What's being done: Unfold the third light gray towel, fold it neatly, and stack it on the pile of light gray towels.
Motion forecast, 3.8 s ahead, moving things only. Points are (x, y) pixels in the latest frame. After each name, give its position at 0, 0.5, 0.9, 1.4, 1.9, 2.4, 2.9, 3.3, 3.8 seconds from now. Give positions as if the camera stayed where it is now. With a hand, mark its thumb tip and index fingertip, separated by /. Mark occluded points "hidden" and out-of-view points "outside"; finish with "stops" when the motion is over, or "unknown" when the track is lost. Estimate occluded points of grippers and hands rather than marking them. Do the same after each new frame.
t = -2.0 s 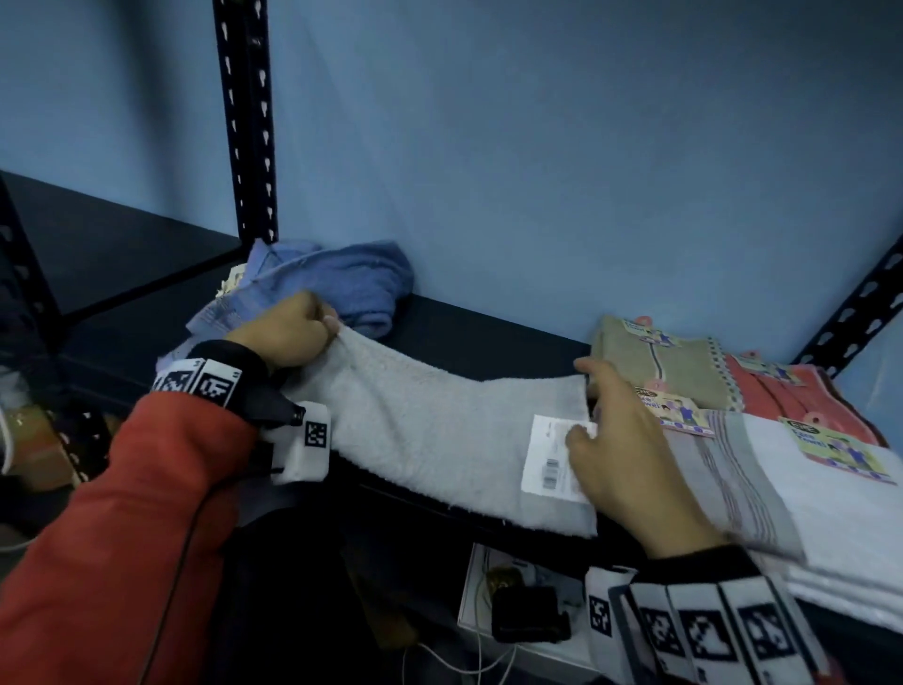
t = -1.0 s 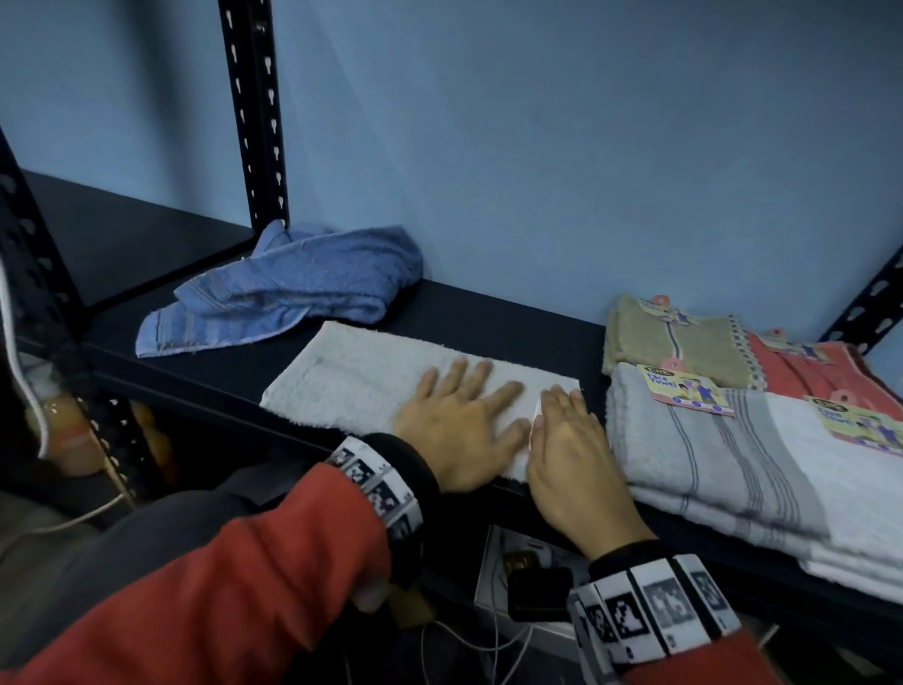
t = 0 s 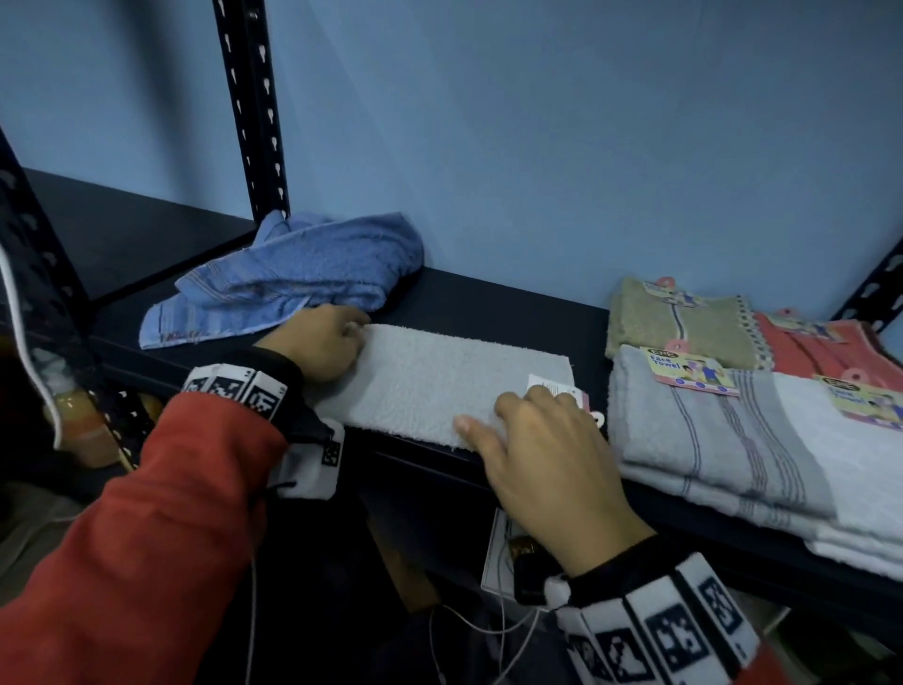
light gray striped towel: (444, 384) (459, 381) (482, 379) (510, 376) (517, 374) stops
left hand: (358, 331)/(368, 324) (389, 369)/(365, 368) (431, 383)/(408, 388) (464, 371)/(452, 361) (462, 387)/(473, 373) (486, 377)/(485, 373) (464, 365)/(470, 376) (451, 382)/(456, 393) (457, 391)/(460, 386)
right hand: (471, 415)/(505, 424) (492, 396)/(510, 404) (462, 454)/(492, 380) (535, 443)/(529, 425) (555, 460)/(551, 455) (573, 431)/(592, 449) (581, 425)/(587, 448) (569, 440)/(576, 441) (571, 447)/(576, 450)

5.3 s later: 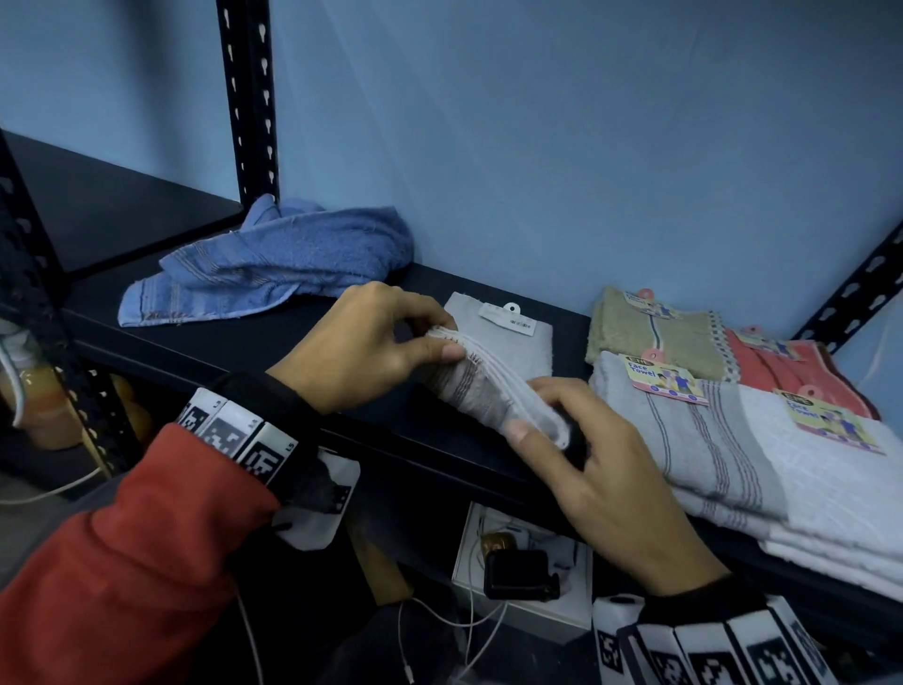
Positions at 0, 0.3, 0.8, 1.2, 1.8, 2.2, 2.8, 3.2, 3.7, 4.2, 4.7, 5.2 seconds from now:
light gray striped towel: (497, 367) (482, 399) (453, 425) (452, 405) (458, 392) (461, 399) (471, 342) (502, 381) (480, 383) (462, 391) (474, 376) (720, 386)
left hand: (463, 346)/(457, 335) (450, 312)/(439, 328) (424, 369)/(423, 363) (396, 358)/(414, 343) (449, 366)/(427, 333) (462, 385)/(443, 335) (463, 345)/(465, 342) (495, 335)/(489, 298) (425, 359)/(405, 347) (440, 374)/(425, 340) (434, 337)/(415, 344) (669, 362)/(672, 320)
right hand: (509, 427)/(521, 430) (550, 387)/(548, 386) (515, 425)/(506, 408) (506, 387)/(501, 357) (465, 375)/(471, 357) (476, 387)/(481, 352) (519, 324)/(485, 325) (547, 352)/(555, 327) (547, 375)/(561, 353) (481, 393)/(499, 357) (523, 365)/(528, 385) (770, 377)/(805, 343)

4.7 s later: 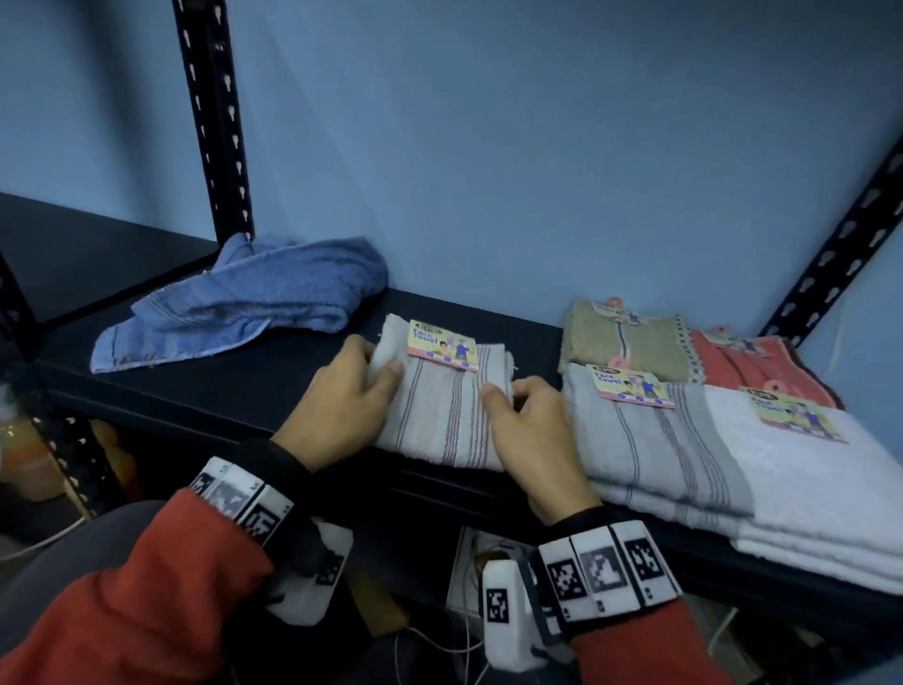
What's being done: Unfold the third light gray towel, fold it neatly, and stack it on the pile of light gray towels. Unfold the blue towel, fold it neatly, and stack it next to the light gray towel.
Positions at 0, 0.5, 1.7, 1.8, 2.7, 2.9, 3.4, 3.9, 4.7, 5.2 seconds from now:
light gray striped towel: (442, 395) (682, 390) (646, 421) stops
blue towel with tag: (286, 282) (286, 282) (286, 282) (303, 276) (431, 365) (433, 359) (443, 374) (468, 349) (526, 367) (415, 343)
left hand: (401, 360)/(384, 369) (623, 369)/(625, 328) (433, 348)/(423, 325) (376, 313)/(354, 290) (511, 428)/(485, 420) (479, 411)/(479, 381) (467, 313)/(475, 304) (536, 259)/(536, 229) (529, 276)/(526, 264) (261, 117)/(263, 138)
right hand: (490, 382)/(497, 400) (722, 376)/(752, 341) (515, 398)/(520, 387) (463, 428)/(471, 408) (490, 424)/(479, 391) (487, 402)/(481, 413) (462, 337)/(481, 335) (526, 283)/(529, 295) (575, 258)/(579, 266) (501, 348)/(516, 356)

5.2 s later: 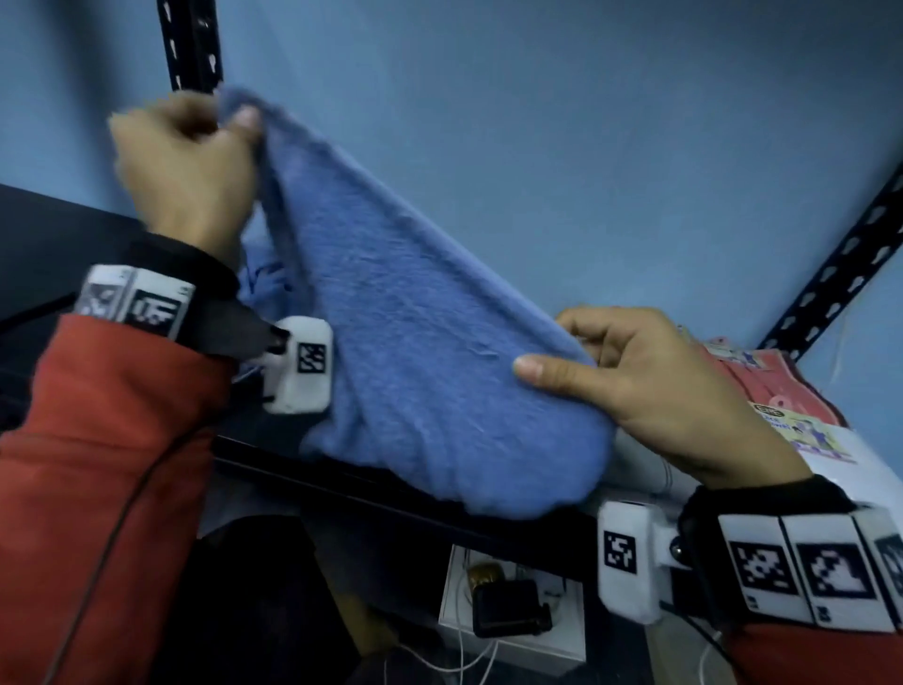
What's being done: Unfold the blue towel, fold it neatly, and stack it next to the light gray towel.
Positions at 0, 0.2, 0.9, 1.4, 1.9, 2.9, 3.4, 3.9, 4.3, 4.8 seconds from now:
blue towel with tag: (416, 353) (381, 346) (461, 394) (424, 284) (483, 396) (499, 425) (499, 428) (511, 334) (499, 381) (543, 385)
left hand: (257, 101)/(257, 126) (211, 138)/(213, 152) (504, 334)/(499, 320) (369, 181)/(378, 168) (295, 146)/(265, 127) (538, 322)/(548, 293) (557, 322)/(567, 308) (371, 283)/(369, 269) (498, 279)/(465, 258) (584, 326)/(567, 302)
right hand: (524, 368)/(536, 375) (522, 379)/(537, 389) (523, 350)/(513, 347) (589, 315)/(594, 329) (703, 278)/(701, 278) (603, 327)/(604, 309) (578, 343)/(575, 308) (702, 267)/(702, 259) (603, 286)/(608, 278) (609, 273)/(603, 269)

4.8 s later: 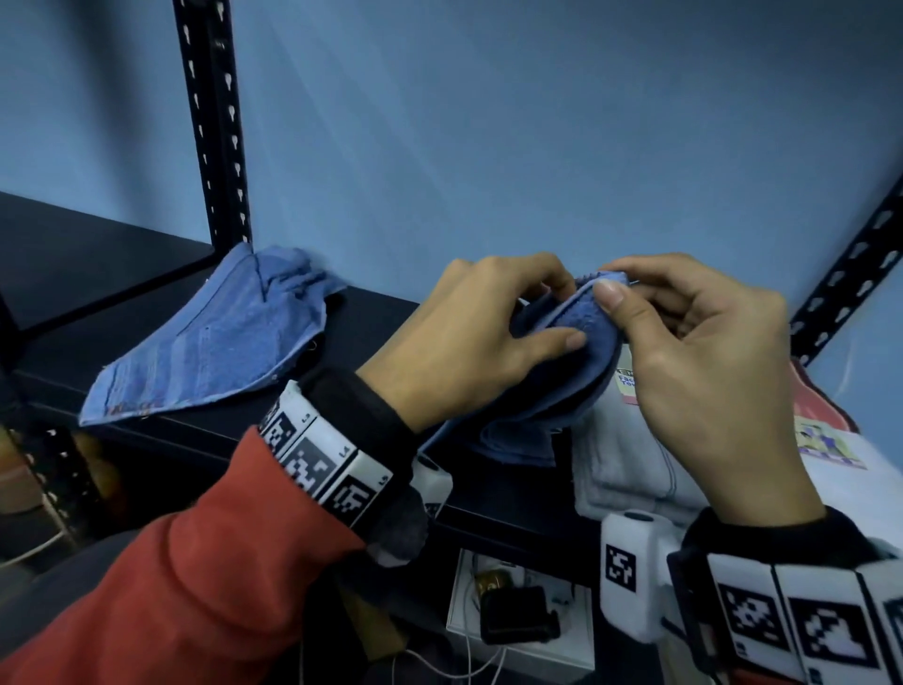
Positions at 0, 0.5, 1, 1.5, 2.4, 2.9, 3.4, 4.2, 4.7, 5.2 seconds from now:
blue towel with tag: (543, 388) (494, 359) (495, 389) (471, 368) (506, 403) (526, 361) (487, 388) (485, 452) (481, 433) (477, 425)
left hand: (585, 331)/(569, 308) (356, 321)/(330, 326) (541, 306)/(538, 295) (506, 237)/(498, 223) (567, 317)/(556, 286) (424, 277)/(403, 292) (377, 242)/(352, 276) (488, 298)/(524, 274) (519, 320)/(529, 286) (529, 290)/(516, 260)
right hand: (609, 280)/(603, 276) (651, 269)/(649, 261) (557, 288)/(553, 297) (511, 360)/(540, 387) (592, 290)/(585, 275) (754, 228)/(748, 225) (660, 304)/(670, 313) (503, 346)/(508, 341) (523, 326)/(516, 309) (531, 304)/(544, 286)

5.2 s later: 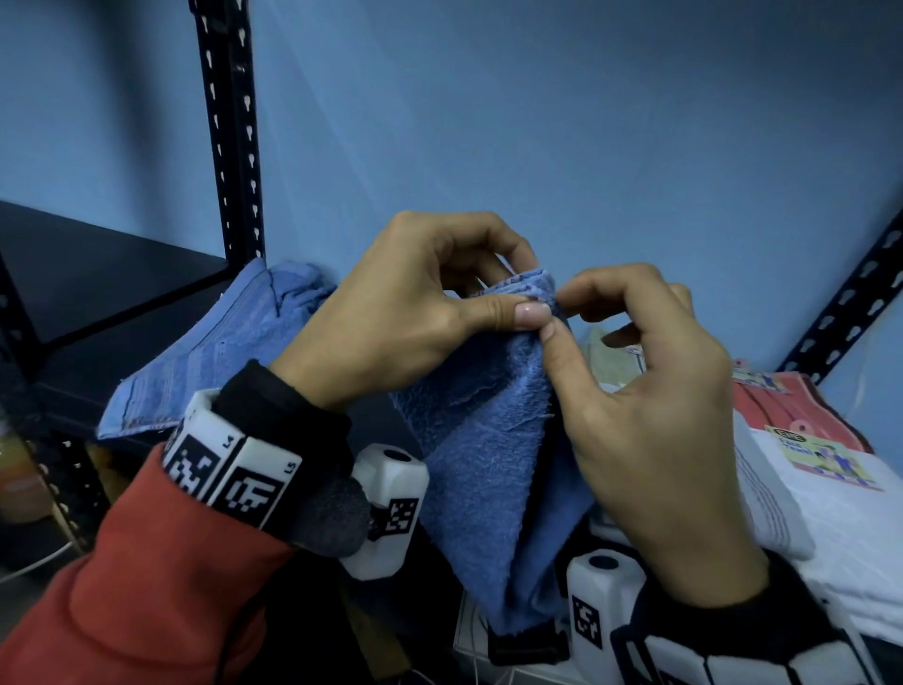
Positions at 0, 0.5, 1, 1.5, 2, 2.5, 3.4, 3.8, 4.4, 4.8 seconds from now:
blue towel with tag: (494, 445) (489, 446) (487, 388) (430, 416) (400, 436) (416, 433) (396, 426) (409, 431) (402, 426) (403, 424)
left hand: (546, 313)/(532, 282) (545, 289)/(542, 272) (489, 207)/(501, 195) (307, 280)/(310, 284) (307, 382)/(307, 347) (323, 361)/(326, 339) (481, 457)/(472, 417) (374, 396)/(352, 366) (336, 385)/(312, 359) (330, 389)/(299, 375)
right hand: (547, 326)/(560, 309) (512, 343)/(535, 345) (496, 390)/(541, 423) (552, 398)/(547, 391) (483, 448)/(503, 402) (494, 435)/(492, 421) (510, 443)/(505, 420) (507, 448)/(501, 438) (484, 449)/(496, 433) (463, 461)/(491, 453)

